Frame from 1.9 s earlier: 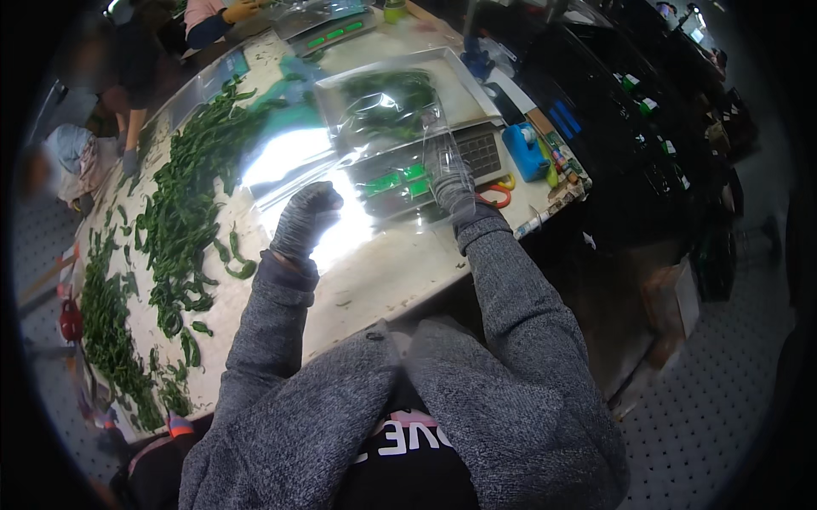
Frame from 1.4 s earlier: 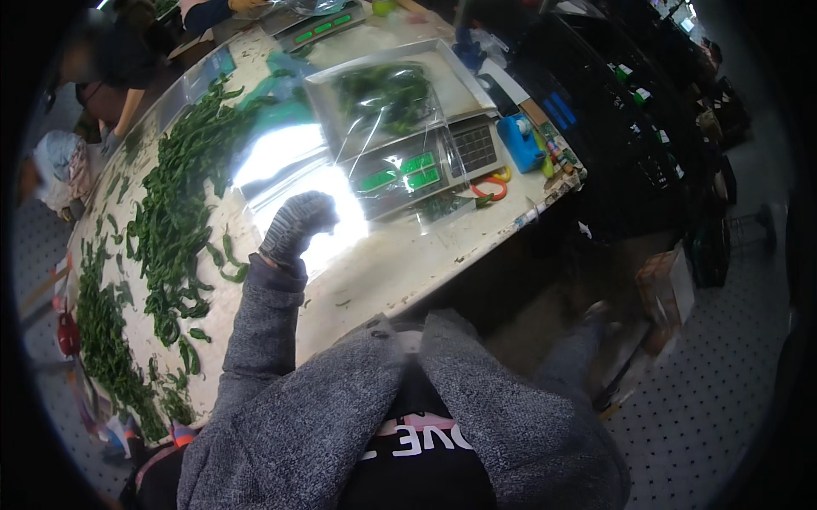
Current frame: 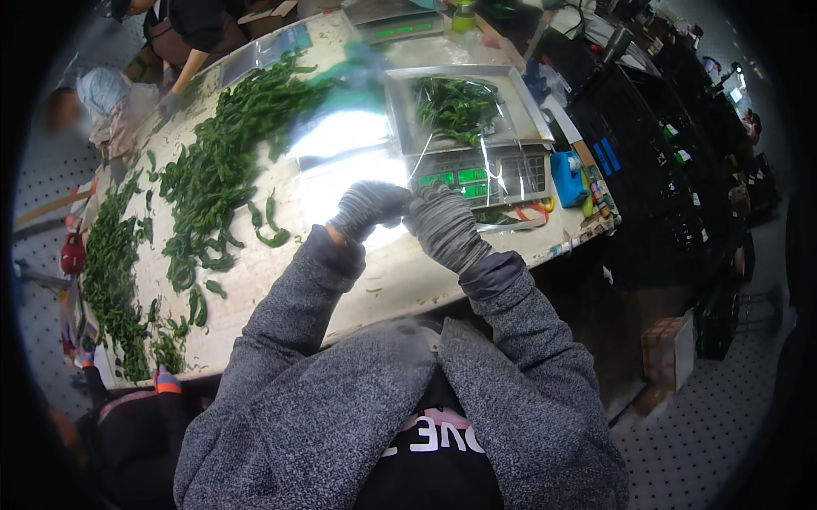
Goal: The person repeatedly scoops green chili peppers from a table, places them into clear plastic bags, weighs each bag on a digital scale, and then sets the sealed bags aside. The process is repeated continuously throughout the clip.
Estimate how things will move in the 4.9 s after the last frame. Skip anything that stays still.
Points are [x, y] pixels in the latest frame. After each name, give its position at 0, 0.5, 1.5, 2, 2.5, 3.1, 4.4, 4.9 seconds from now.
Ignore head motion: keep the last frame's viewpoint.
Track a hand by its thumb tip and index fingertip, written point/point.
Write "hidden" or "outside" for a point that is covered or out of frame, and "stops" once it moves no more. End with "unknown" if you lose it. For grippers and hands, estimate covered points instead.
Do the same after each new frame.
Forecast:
clear printed bag of green peppers: [456, 111] [456, 111] [453, 114] [460, 130] [454, 129] [462, 136] [482, 249] [594, 190]
left hand: [408, 199]/[410, 203] [378, 184]/[373, 160] [403, 83]/[404, 96] [457, 104]/[457, 73] [410, 124]/[410, 102] [404, 99]/[408, 90] [460, 208]/[476, 219] [543, 174]/[545, 170]
right hand: [410, 221]/[416, 206] [617, 350]/[618, 345] [517, 100]/[517, 107] [506, 141]/[507, 139] [496, 125]/[509, 118] [520, 103]/[517, 110] [530, 236]/[521, 231] [653, 232]/[632, 190]

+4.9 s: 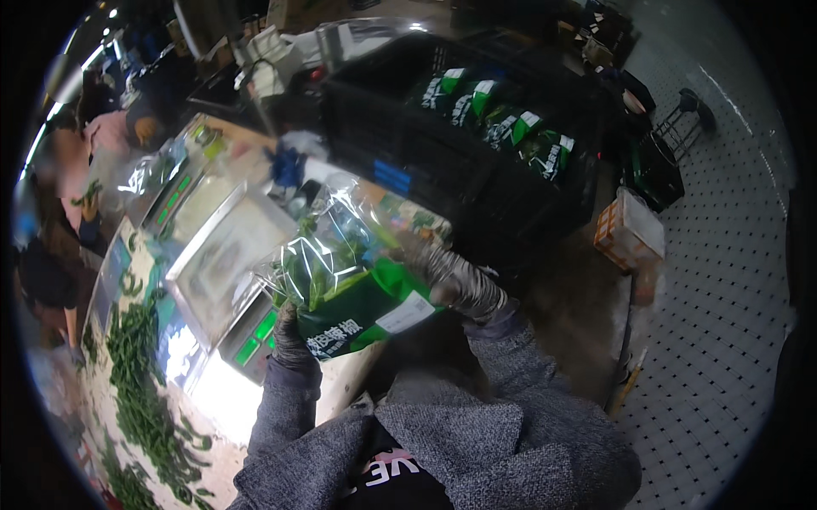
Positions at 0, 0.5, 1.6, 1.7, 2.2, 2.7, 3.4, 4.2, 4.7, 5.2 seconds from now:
clear printed bag of green peppers: [345, 280] [452, 115] [413, 77] [425, 78] [435, 82] [433, 83] [434, 88] [459, 48] hidden hidden
clear printed bag of green peppers: [440, 91] [440, 91] [440, 91] [440, 91] [440, 91] [440, 91] [460, 65] [476, 59] hidden hidden
clear printed bag of green peppers: [511, 130] [511, 130] [511, 130] [511, 130] [508, 104] [505, 132] [505, 132] [505, 132] hidden hidden
left hand: [292, 304]/[308, 280] [426, 160]/[411, 120] [422, 95]/[416, 64] [426, 95]/[419, 61] [434, 89]/[436, 59] [429, 96]/[434, 65] [427, 106]/[433, 73] [438, 100]/[460, 66] [337, 325]/[326, 304] [253, 391]/[244, 388]
right hand: [426, 291]/[388, 242] [524, 117]/[511, 101] [486, 101]/[488, 99] [476, 91]/[481, 96] [499, 100]/[501, 105] [502, 80]/[516, 85] [478, 80]/[486, 86] [480, 116]/[486, 102] [307, 184]/[285, 166] [259, 402]/[256, 395]

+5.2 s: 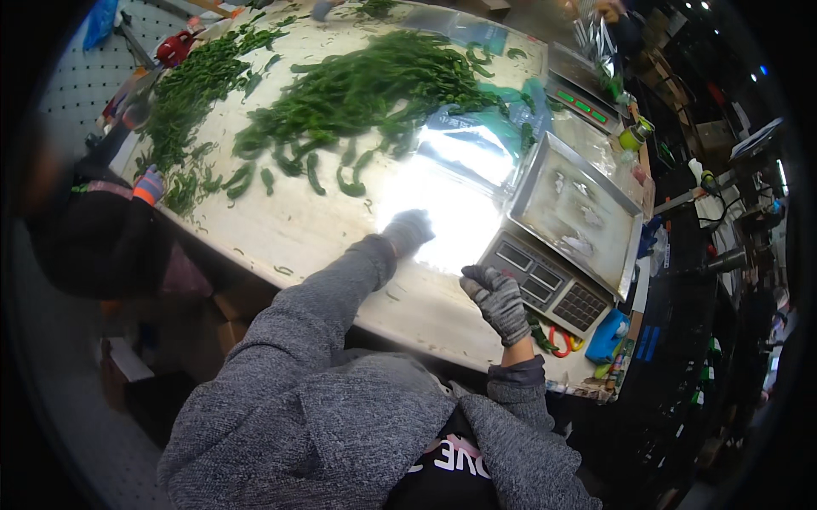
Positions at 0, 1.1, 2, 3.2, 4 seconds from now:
clear plastic bag with teal printed band: [453, 178] [457, 175] [425, 200] [230, 192] [239, 201]
left hand: [429, 239]/[428, 226] [448, 229]/[451, 218] [404, 217]/[397, 214] [278, 269]/[272, 241] [279, 236]/[277, 198]
right hand: [467, 283]/[467, 274] [451, 282]/[449, 270] [424, 297]/[427, 300] [281, 263]/[273, 257] [363, 154]/[364, 150]

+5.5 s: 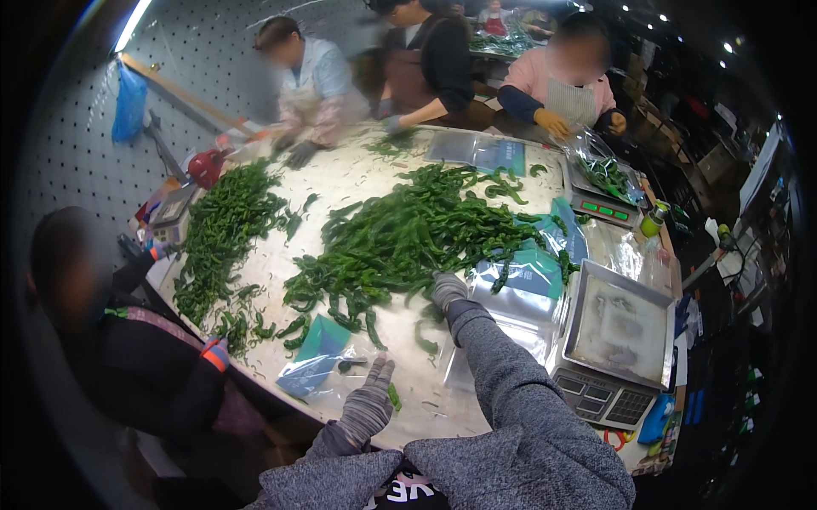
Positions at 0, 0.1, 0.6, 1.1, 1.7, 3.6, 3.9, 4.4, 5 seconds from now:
clear plastic bag with teal printed band: [338, 367] [342, 364] [345, 365] [340, 359] [338, 346] [325, 358] [331, 364] [351, 373] [318, 361]
handful of green peppers: [430, 296] [437, 294] [441, 364] [387, 373] [378, 365] hidden hidden hidden hidden
handful of green peppers: hidden hidden hidden hidden [414, 272] [380, 362] [378, 366] [364, 367] hidden
left hand: [388, 395]/[392, 359] [393, 396]/[397, 360] [392, 376]/[383, 334] [371, 374]/[363, 333] [367, 375]/[360, 335] [375, 377]/[365, 332] [370, 369]/[362, 323] [349, 364]/[335, 320] [312, 374]/[291, 332]
right hand: [435, 289]/[441, 276] [439, 290]/[444, 274] [446, 363]/[427, 342] [388, 338]/[377, 321] [413, 299]/[405, 274] [375, 371]/[373, 367] [369, 366]/[366, 363] [353, 371]/[347, 367] [354, 355]/[348, 323]

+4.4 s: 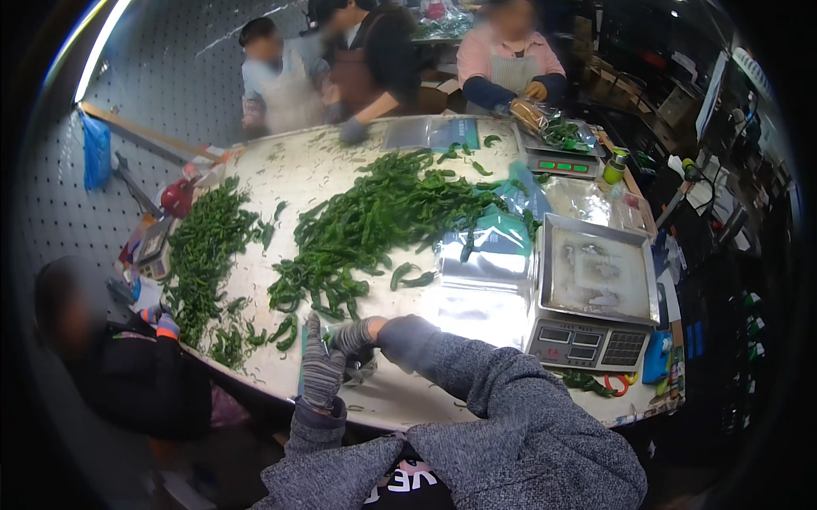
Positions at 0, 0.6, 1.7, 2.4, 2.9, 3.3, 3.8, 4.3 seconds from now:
clear plastic bag with teal printed band: [334, 362] [301, 355] [298, 359] [312, 369] [304, 368] [301, 367] [290, 366] [292, 361]
handful of green peppers: hidden [331, 295] [365, 311] [393, 332] [381, 389] [379, 387] [332, 365] hidden
left hand: [331, 355]/[309, 315] [298, 368]/[271, 333] [341, 394]/[347, 376] [379, 405]/[382, 372] [359, 388]/[347, 350] [353, 392]/[335, 348] [321, 376]/[329, 371] [324, 383]/[318, 361]
right hand: [338, 361]/[332, 360] [335, 346]/[324, 318] [369, 312]/[362, 295] [391, 334]/[374, 320] [369, 400]/[361, 371] [370, 397]/[363, 376] [374, 323]/[369, 320] [388, 334]/[394, 316]

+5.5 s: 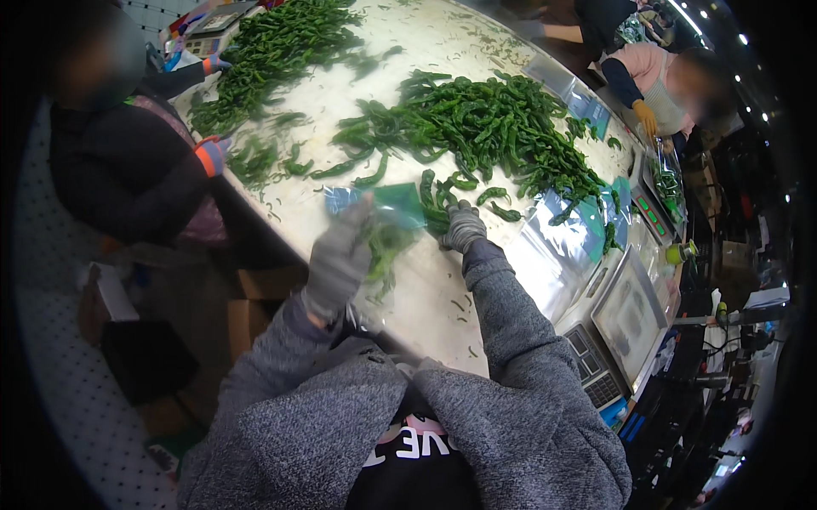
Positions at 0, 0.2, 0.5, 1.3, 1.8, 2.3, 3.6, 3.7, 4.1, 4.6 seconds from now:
clear plastic bag with teal printed band: [383, 232] [397, 218] [380, 208] [384, 207] [373, 202] [352, 201] [447, 229] [489, 261] [676, 316] [653, 346]
handful of green peppers: [438, 207] [444, 204] [497, 223] [451, 268] [452, 233] [430, 215] hidden hidden hidden hidden
left hand: [362, 238]/[374, 199] [379, 195]/[396, 149] [403, 263]/[437, 231] [422, 266]/[444, 222] [425, 241]/[440, 193] [418, 230]/[420, 168] [445, 148]/[481, 109] [526, 159]/[556, 137] [743, 267]/[749, 274] [610, 326]/[612, 333]
right hand: [442, 242]/[451, 208] [447, 236]/[450, 212] [492, 248]/[490, 229] [441, 287]/[439, 254] [442, 212]/[431, 210] [421, 217]/[411, 205] [513, 210]/[507, 204] [554, 237]/[552, 234] [642, 402]/[673, 403] [537, 402]/[542, 397]

